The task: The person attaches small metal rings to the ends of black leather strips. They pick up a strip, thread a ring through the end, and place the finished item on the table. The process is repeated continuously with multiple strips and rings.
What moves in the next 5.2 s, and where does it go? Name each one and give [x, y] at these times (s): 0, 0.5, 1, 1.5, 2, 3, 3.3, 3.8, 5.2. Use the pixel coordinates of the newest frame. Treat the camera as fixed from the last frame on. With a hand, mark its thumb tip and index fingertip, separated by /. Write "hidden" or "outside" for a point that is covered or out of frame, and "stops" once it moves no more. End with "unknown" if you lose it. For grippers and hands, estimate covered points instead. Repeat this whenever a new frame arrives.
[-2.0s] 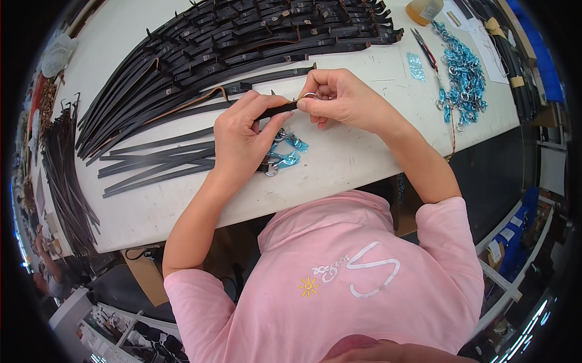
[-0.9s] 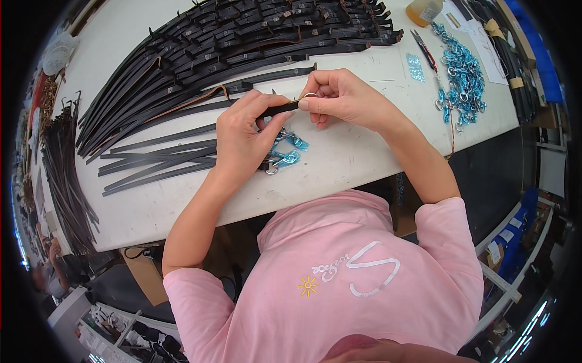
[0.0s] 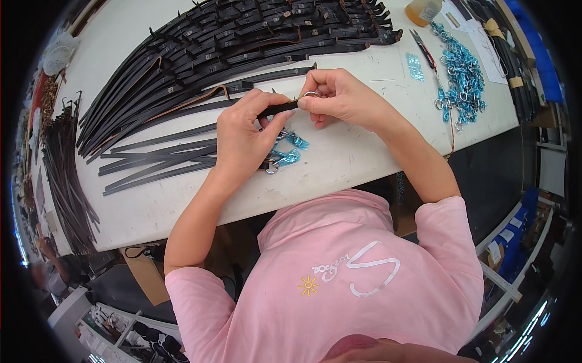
black leather strip: [280, 108] [275, 107] [286, 109] [264, 115] [264, 113] [273, 113] [273, 120] [287, 116] [284, 117]
metal ring with blue-wrapped clasp: [311, 94] [311, 95] [307, 99] [307, 98] [303, 99] [307, 101] [309, 107] [310, 103] [307, 103]
left hand: [287, 114]/[284, 102] [284, 115]/[284, 109] [286, 105]/[287, 115] [288, 110]/[285, 116] [281, 111]/[276, 113] [284, 110]/[282, 110] [290, 119]/[285, 124] [288, 124]/[286, 110] [289, 121]/[287, 109]
right hand: [298, 104]/[306, 104] [297, 104]/[306, 103] [294, 109]/[303, 107] [295, 108]/[302, 108] [295, 107]/[299, 107] [300, 109]/[305, 108] [299, 117]/[305, 114] [306, 111]/[305, 115] [303, 111]/[303, 114]

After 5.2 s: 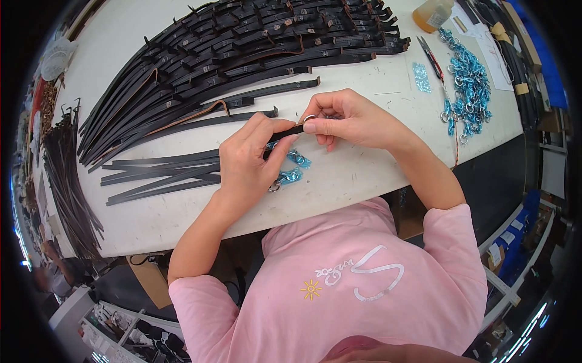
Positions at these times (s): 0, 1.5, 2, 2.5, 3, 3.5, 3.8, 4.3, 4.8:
left hand: [291, 138]/[289, 125] [290, 136]/[286, 127] [290, 135]/[284, 125] [290, 133]/[287, 124] [291, 135]/[286, 127] [281, 135]/[277, 122] stops

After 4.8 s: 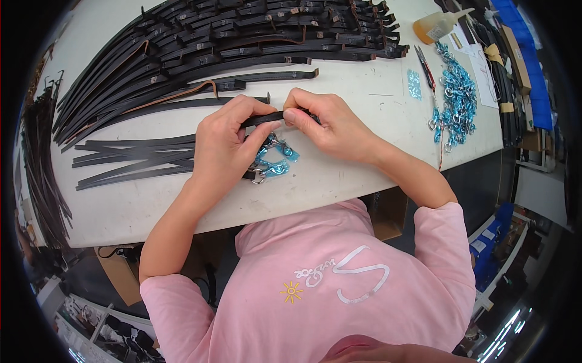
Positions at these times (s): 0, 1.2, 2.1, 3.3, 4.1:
black leather strip: [265, 118] [265, 122] [260, 120] [276, 110] [279, 113]
left hand: [272, 126]/[266, 115] [270, 128]/[269, 115] [263, 125]/[265, 112] [277, 117]/[278, 114] [278, 118]/[275, 119]
right hand: [288, 117]/[294, 119] [286, 118]/[291, 122] [284, 122]/[290, 121] [293, 104]/[302, 119] [291, 107]/[300, 121]

